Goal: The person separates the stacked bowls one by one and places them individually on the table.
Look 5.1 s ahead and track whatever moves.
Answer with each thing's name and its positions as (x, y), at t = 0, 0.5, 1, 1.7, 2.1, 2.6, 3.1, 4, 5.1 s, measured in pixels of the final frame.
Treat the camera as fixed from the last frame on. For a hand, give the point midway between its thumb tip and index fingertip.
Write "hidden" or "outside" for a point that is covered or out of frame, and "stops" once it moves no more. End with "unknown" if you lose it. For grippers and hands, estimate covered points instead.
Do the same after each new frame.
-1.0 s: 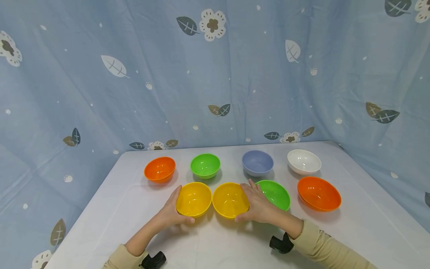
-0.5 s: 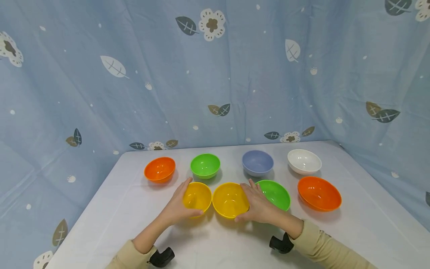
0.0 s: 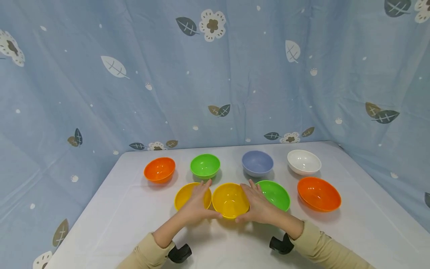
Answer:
yellow plastic bowl: (230, 201) (232, 201) (233, 201) (234, 198) (233, 195) (226, 191) (210, 185) (186, 186) (159, 191)
left hand: (215, 199) (222, 201) (226, 203) (227, 200) (226, 197) (219, 192) (203, 187) (177, 188) (151, 194)
right hand: (237, 204) (240, 204) (240, 204) (242, 201) (247, 198) (255, 197) (262, 198) (277, 198) (284, 200)

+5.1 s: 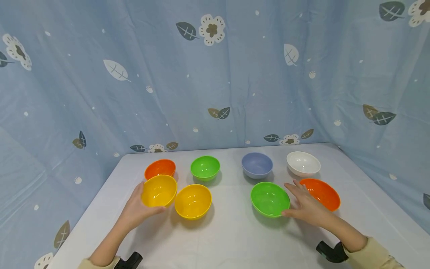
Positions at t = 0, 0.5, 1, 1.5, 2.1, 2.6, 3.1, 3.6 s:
yellow plastic bowl: (159, 192) (154, 196) (152, 200) stops
left hand: (152, 195) (145, 201) (143, 204) (144, 206) (149, 199) (164, 198) (184, 203) (187, 201)

